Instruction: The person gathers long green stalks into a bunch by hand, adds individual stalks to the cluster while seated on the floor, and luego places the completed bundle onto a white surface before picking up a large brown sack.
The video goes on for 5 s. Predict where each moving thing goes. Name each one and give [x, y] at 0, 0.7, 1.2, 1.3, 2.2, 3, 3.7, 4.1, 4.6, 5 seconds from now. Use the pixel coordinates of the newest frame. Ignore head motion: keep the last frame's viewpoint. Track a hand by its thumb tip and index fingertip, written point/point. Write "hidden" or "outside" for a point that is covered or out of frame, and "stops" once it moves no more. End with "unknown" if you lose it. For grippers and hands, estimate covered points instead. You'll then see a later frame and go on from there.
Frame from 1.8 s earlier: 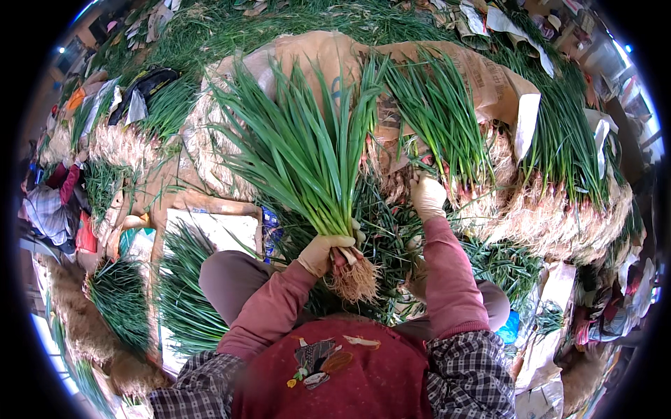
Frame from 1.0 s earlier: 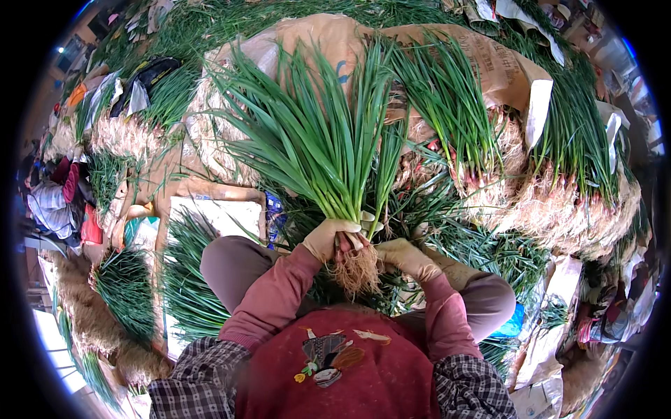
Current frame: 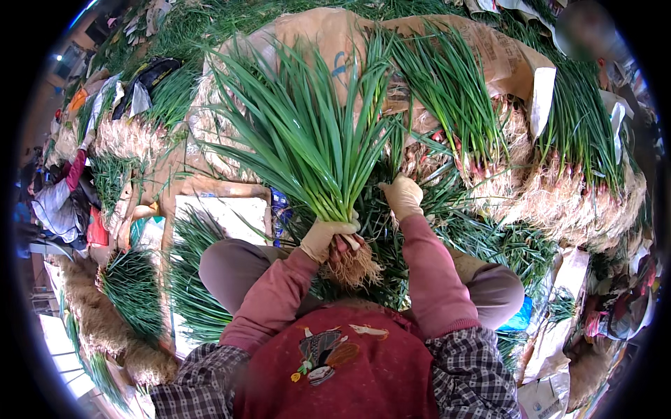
large bunch of green garlic stalks: [321, 166] [331, 166] [324, 169] [324, 170] [329, 167] [332, 169] [328, 169] [337, 168] [334, 169] [330, 174]
left hand: [351, 229]/[354, 216] [355, 232]/[365, 226] [349, 237]/[363, 226] [350, 237]/[363, 224] [360, 234]/[376, 221] [358, 232]/[368, 236] [355, 231]/[364, 245] [355, 229]/[364, 242] [345, 236]/[361, 225] [350, 237]/[369, 217]
right hand: [383, 185]/[397, 185] [395, 196]/[393, 201] [434, 138]/[441, 139] [403, 165]/[406, 163] [420, 159]/[427, 158] [383, 198]/[387, 205] [378, 198]/[378, 201] [379, 214]/[373, 221] [372, 203]/[362, 211] [421, 191]/[415, 194]

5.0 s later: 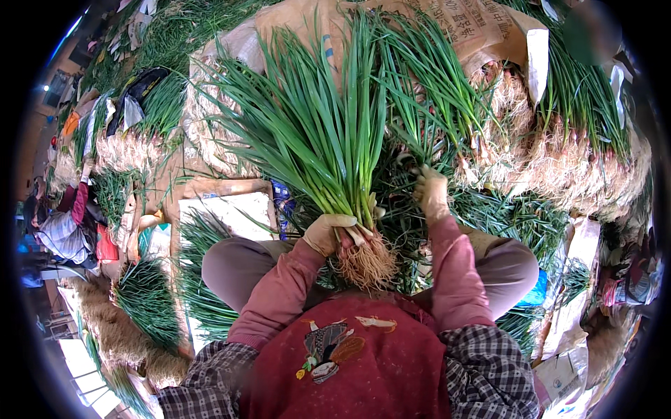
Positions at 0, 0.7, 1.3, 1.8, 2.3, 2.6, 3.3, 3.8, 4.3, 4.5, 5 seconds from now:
left hand: [355, 220]/[374, 198] [346, 229]/[355, 209] [352, 219]/[369, 207] [348, 223]/[361, 209] [349, 220]/[365, 205] [350, 221]/[368, 212] [359, 223]/[373, 217] [353, 224]/[368, 219] [349, 216]/[371, 203] [358, 212]/[373, 223] [362, 211]/[375, 222]
right hand: [426, 168]/[420, 172] [458, 175]/[465, 171] [380, 219]/[378, 225] [384, 221]/[392, 220] [406, 178]/[404, 181] [374, 197]/[375, 208] [376, 183]/[380, 187] [432, 185]/[433, 183] [437, 171]/[440, 171] [390, 217]/[391, 223] [386, 186]/[383, 195]

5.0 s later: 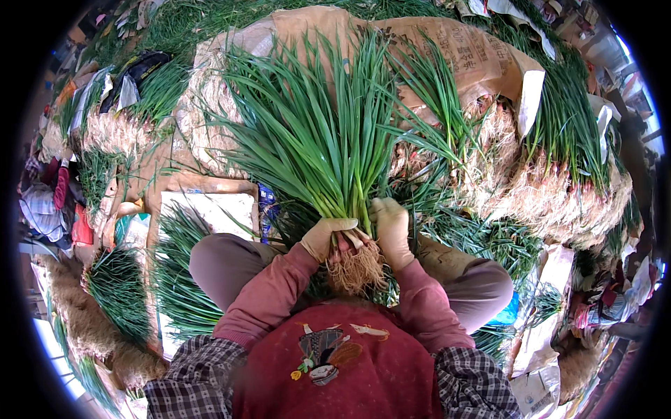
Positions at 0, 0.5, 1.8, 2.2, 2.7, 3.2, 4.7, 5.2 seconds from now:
large bunch of green garlic stalks: [329, 163] [344, 164] [286, 144] [288, 147] [293, 148] [280, 152] [315, 155] [308, 156]
left hand: [352, 222]/[363, 234] [346, 223]/[371, 208] [300, 198]/[323, 170] [307, 202]/[333, 180] [302, 206]/[335, 181] [287, 213]/[317, 185] [339, 211]/[356, 222] [319, 210]/[347, 188]
right hand: [376, 201]/[372, 209] [373, 232]/[372, 238] [381, 166]/[384, 157] [422, 135]/[416, 133] [403, 168]/[405, 156] [408, 245]/[408, 242] [367, 175]/[374, 183] [369, 226]/[356, 199]

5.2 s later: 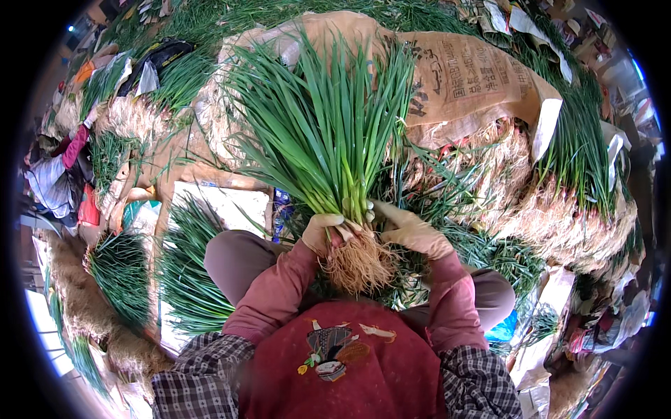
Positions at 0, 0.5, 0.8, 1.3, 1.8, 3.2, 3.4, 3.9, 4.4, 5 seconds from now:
large bunch of green garlic stalks: [331, 163] [332, 157] [354, 136] [354, 131] [231, 142] [206, 283] [206, 281] [211, 277] [214, 274] [205, 280]
left hand: [338, 217]/[366, 198] [339, 203]/[367, 192] [392, 153]/[408, 165] [390, 170]/[398, 179] [223, 218]/[257, 215] [242, 278]/[257, 278] [248, 278]/[256, 281] [259, 284]/[251, 287] [265, 291]/[259, 293] [265, 288]/[268, 296]
right hand: [383, 236]/[372, 209] [401, 222]/[400, 208] [410, 248]/[391, 220] [506, 263]/[493, 262] [381, 230]/[380, 221] [399, 229]/[403, 229] [390, 227]/[396, 226] [381, 235]/[384, 232] [384, 234]/[386, 233] [282, 234]/[267, 207]

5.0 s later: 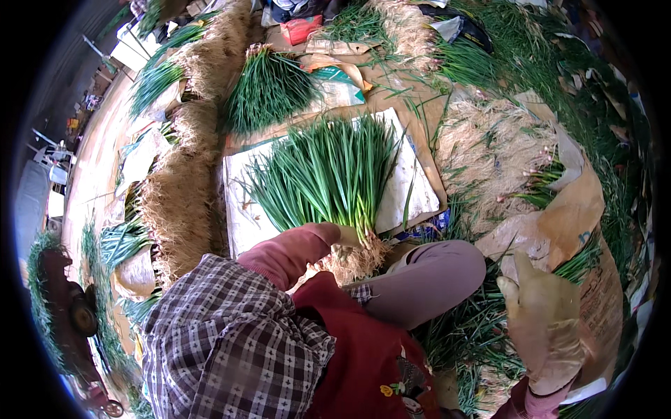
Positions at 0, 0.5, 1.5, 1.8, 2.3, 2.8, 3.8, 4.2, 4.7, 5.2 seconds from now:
large bunch of green garlic stalks: [342, 191] [335, 179] stops
small bunch of green garlic stalks: [564, 270] [564, 270] [564, 270] [564, 270] [564, 270] [564, 270] [561, 277] [525, 300] [517, 301] [530, 291]
left hand: [361, 250]/[352, 255] [306, 166]/[305, 159] [300, 170]/[300, 169] [296, 173]/[295, 172] [358, 145]/[358, 140] [461, 343]/[483, 335] [478, 316]/[492, 302] [480, 319]/[489, 309] [477, 317]/[480, 315] [486, 305]/[492, 301]
right hand: [513, 288]/[522, 263] [516, 313]/[521, 296] [498, 326]/[502, 322] [496, 326]/[501, 321] [492, 336]/[494, 331] [518, 354]/[522, 352] [526, 293]/[523, 298] [501, 312]/[493, 314] [492, 326]/[486, 327] [480, 315]/[479, 313]

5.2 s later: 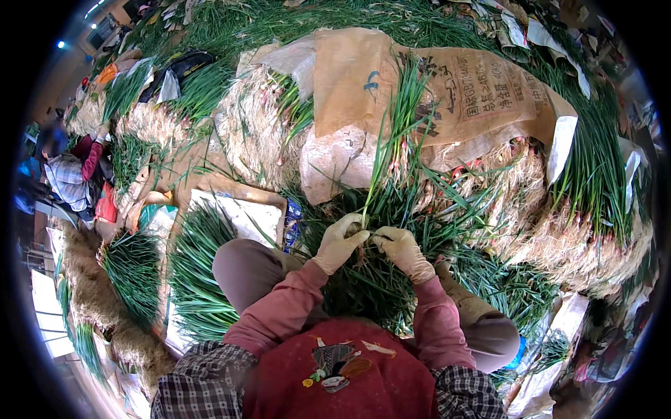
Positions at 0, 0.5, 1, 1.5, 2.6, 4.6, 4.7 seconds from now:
small bunch of green garlic stalks: [373, 183] [342, 149] [356, 171] [342, 163] [348, 158] [367, 190] [372, 188]
left hand: [364, 233]/[365, 224] [342, 210]/[339, 191] [365, 221]/[369, 211] [350, 213]/[350, 208] [352, 215]/[353, 209] [368, 225]/[375, 228] [374, 228]/[381, 231]
right hand: [377, 239]/[377, 239] [392, 165]/[400, 163] [370, 235]/[368, 240] [371, 229]/[379, 230] [368, 220]/[371, 224] [378, 242]/[377, 241] [389, 237]/[388, 240]

